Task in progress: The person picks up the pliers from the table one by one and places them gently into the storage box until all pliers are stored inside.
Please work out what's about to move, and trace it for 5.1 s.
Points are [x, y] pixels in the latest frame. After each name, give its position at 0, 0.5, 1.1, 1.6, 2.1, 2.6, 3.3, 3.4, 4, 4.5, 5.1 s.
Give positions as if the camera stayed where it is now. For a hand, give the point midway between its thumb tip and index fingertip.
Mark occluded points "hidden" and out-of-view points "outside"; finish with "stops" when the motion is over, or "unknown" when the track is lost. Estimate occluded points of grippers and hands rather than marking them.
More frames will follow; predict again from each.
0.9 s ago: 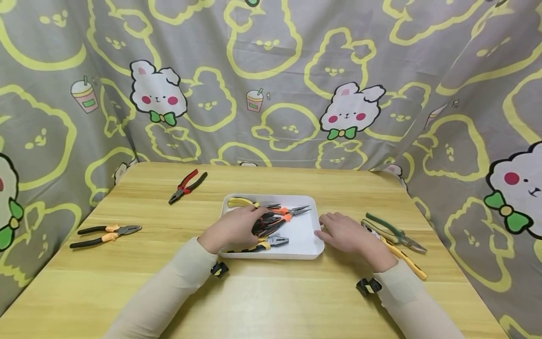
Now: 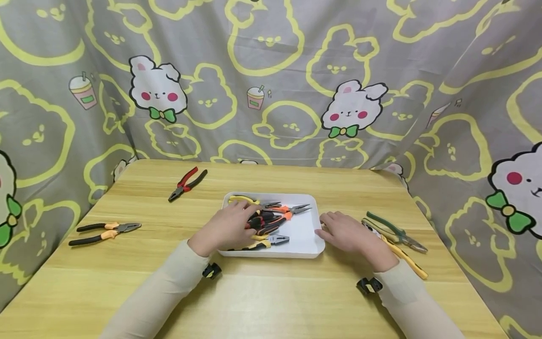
left hand: [260, 222] [251, 217] [232, 212] [212, 209] [190, 205] [173, 205] [150, 213] [146, 215] [130, 225] [117, 232] [118, 229]

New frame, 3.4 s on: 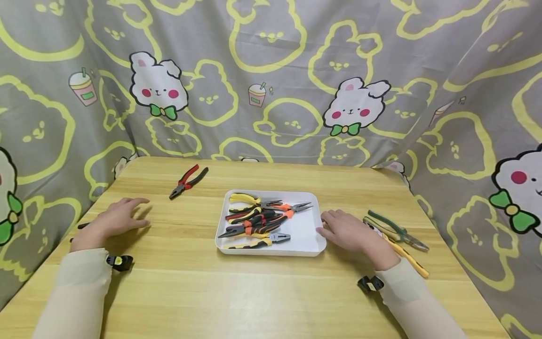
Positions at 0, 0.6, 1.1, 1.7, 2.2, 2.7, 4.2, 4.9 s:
black and pale-orange combination pliers: [85, 231] [85, 231] [107, 232] [110, 227] [112, 229] [122, 224] [183, 205] [230, 203]
left hand: [147, 213] [131, 223] [118, 230] [119, 227] [121, 230] [132, 222] [189, 202] [235, 202]

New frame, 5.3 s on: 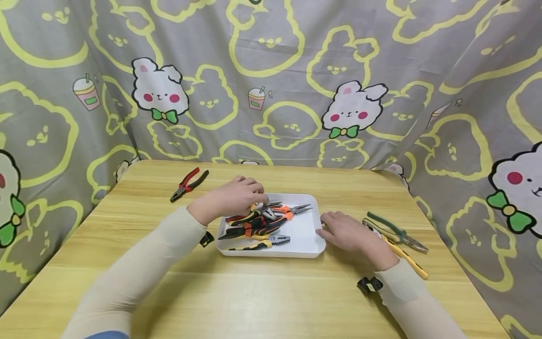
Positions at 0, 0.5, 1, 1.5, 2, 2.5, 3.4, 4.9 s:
black and pale-orange combination pliers: [257, 205] [279, 214] [291, 222] [299, 228] [301, 231] [304, 231] [301, 231] [299, 231]
left hand: [259, 206] [280, 214] [293, 224] [302, 237] [304, 239] [304, 244] [296, 246] [263, 203]

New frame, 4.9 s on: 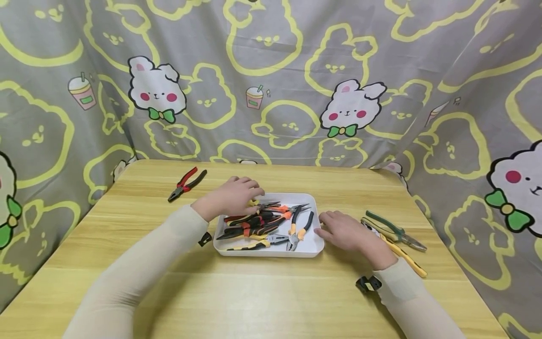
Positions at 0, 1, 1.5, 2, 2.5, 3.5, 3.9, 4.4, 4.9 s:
red and black pliers: [185, 185] [185, 185] [188, 182] [191, 181] [190, 180] [190, 180] [192, 178] [201, 174] [217, 173]
left hand: [261, 202] [223, 186] [210, 182] [200, 179] [193, 178] [192, 179] [196, 178] [208, 173] [223, 174]

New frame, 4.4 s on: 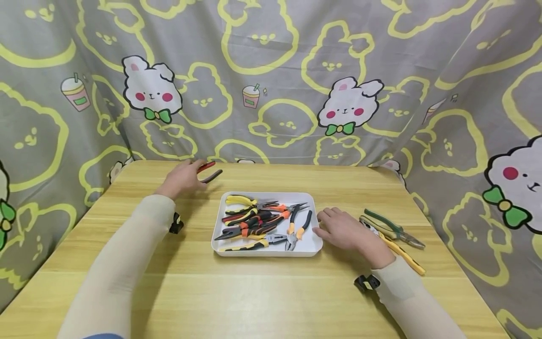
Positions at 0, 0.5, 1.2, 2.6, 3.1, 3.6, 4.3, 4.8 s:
red and black pliers: [198, 174] [214, 173] [241, 184] [289, 231] [290, 236] stops
left hand: [205, 173] [220, 174] [251, 186] [294, 234] [296, 237] [292, 240] [274, 224] [248, 215]

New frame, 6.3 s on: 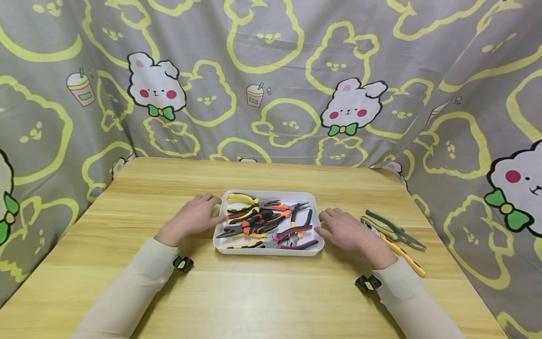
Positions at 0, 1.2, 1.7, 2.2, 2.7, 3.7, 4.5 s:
large yellow-handled pliers: [395, 248] [395, 248] [395, 248] [395, 248] [380, 242] [379, 243] [369, 232]
right hand: [318, 225] [329, 228] [344, 229] [361, 230] [375, 241] [378, 244] [364, 233]

